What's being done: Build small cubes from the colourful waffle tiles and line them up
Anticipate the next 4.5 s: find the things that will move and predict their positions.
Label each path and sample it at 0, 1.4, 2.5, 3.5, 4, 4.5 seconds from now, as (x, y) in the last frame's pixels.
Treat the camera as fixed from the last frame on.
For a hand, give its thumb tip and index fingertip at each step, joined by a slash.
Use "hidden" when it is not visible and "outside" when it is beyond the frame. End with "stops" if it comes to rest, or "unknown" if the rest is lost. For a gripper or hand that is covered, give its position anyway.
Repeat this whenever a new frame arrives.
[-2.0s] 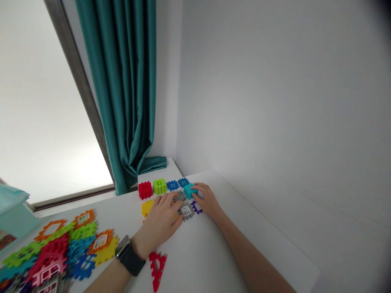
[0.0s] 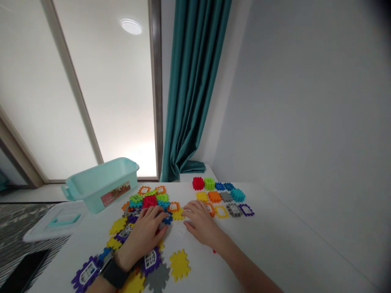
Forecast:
yellow square waffle tile: (178, 215) (176, 227) (175, 221) (176, 222) (172, 231) (175, 228)
left hand: (163, 226)/(169, 219) (170, 240)/(170, 222) (169, 230)/(170, 212) (167, 229)/(169, 223) (161, 229)/(168, 225) (165, 233)/(169, 222)
right hand: (185, 222)/(180, 219) (182, 235)/(175, 222) (184, 228)/(179, 222) (183, 232)/(178, 218) (182, 240)/(173, 227) (182, 238)/(175, 222)

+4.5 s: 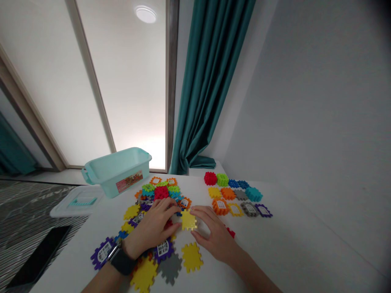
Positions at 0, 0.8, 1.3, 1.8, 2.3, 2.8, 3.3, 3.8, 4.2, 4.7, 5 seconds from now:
yellow square waffle tile: (188, 221) (185, 224) (188, 218) (188, 213) (191, 221) (192, 223) (194, 220) (188, 216) (189, 217) (190, 209) (198, 198)
left hand: (178, 224)/(182, 214) (176, 227)/(188, 211) (179, 226)/(185, 212) (182, 224)/(183, 207) (184, 223)/(185, 220) (187, 217)/(181, 231) (186, 219)/(185, 228) (183, 226)/(183, 213) (183, 227)/(184, 211) (183, 219)/(184, 204) (191, 207)/(192, 194)
right hand: (196, 231)/(189, 215) (194, 231)/(185, 224) (195, 227)/(190, 219) (198, 224)/(192, 217) (201, 221)/(197, 223) (201, 215)/(202, 223) (205, 222)/(200, 222) (200, 225)/(194, 219) (198, 227)/(194, 221) (212, 212)/(205, 205) (226, 200)/(219, 195)

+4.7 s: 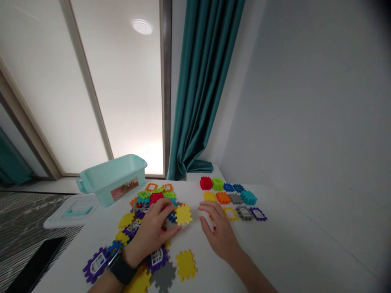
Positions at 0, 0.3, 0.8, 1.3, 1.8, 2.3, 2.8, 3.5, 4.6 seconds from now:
yellow square waffle tile: (183, 215) (191, 204) (206, 194) (210, 194) stops
left hand: (177, 226)/(178, 210) (185, 213)/(186, 199) (202, 199)/(200, 192) (206, 200)/(205, 192) (208, 201)/(205, 192) (208, 201)/(206, 193) (206, 201)/(205, 192) (186, 211)/(188, 207) (164, 220)/(170, 214)
right hand: (204, 218)/(198, 211) (218, 205)/(211, 200) (241, 205)/(235, 203) (242, 206)/(236, 202) (242, 206)/(238, 197) (241, 207)/(238, 196) (239, 207)/(233, 198) (222, 217)/(215, 215) (186, 219)/(183, 215)

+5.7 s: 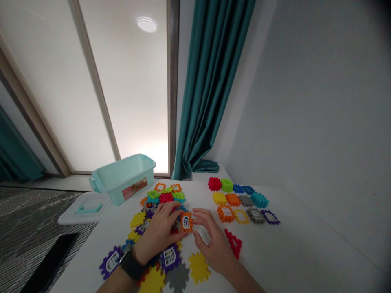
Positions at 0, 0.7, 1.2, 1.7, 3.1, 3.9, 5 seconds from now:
orange tile with white window: (186, 222) (191, 224) (190, 225) (191, 230) (191, 218) (191, 219) (195, 223)
left hand: (183, 232)/(185, 215) (186, 234)/(189, 216) (186, 234)/(189, 215) (190, 242)/(194, 218) (184, 227)/(186, 211) (186, 230)/(186, 216) (188, 223)/(188, 231)
right hand: (197, 234)/(191, 217) (195, 226)/(196, 214) (197, 224)/(197, 215) (193, 227)/(193, 215) (202, 226)/(195, 221) (203, 226)/(196, 224) (198, 220)/(197, 219)

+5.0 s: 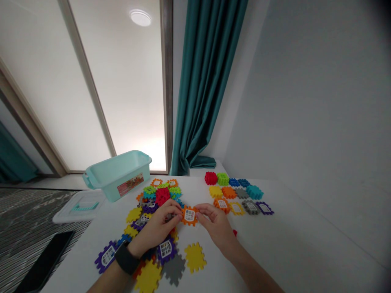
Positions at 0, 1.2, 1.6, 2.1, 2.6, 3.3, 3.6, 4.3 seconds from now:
orange tile with white window: (190, 215) (189, 213) (194, 206) (218, 202) (223, 201) stops
left hand: (183, 215)/(183, 223) (183, 224)/(182, 208) (189, 217)/(188, 202) (213, 212)/(212, 199) (217, 207)/(217, 199) stops
right hand: (194, 212)/(193, 211) (194, 221)/(189, 213) (200, 215)/(195, 206) (224, 210)/(219, 202) (230, 209)/(225, 202) (231, 207)/(223, 203) stops

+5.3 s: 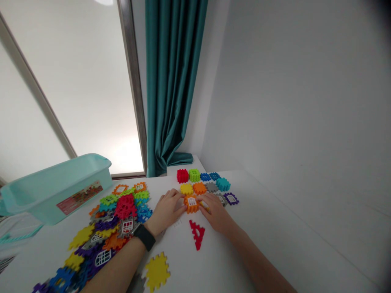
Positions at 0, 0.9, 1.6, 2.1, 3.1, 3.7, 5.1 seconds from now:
light blue triangular waffle tile: (143, 209) (143, 209) (143, 209) (143, 209) (146, 218) (143, 224) (141, 223)
left hand: (185, 207)/(186, 200) (181, 200)/(182, 197) (161, 207)/(164, 201) (130, 225)/(136, 220) (131, 230)/(135, 215) (132, 228)/(134, 224) (129, 228)/(131, 229)
right hand: (200, 205)/(195, 204) (202, 205)/(195, 202) (192, 210)/(184, 210) (161, 228)/(153, 228) (155, 219)/(150, 220) (152, 228)/(144, 226) (155, 224)/(147, 227)

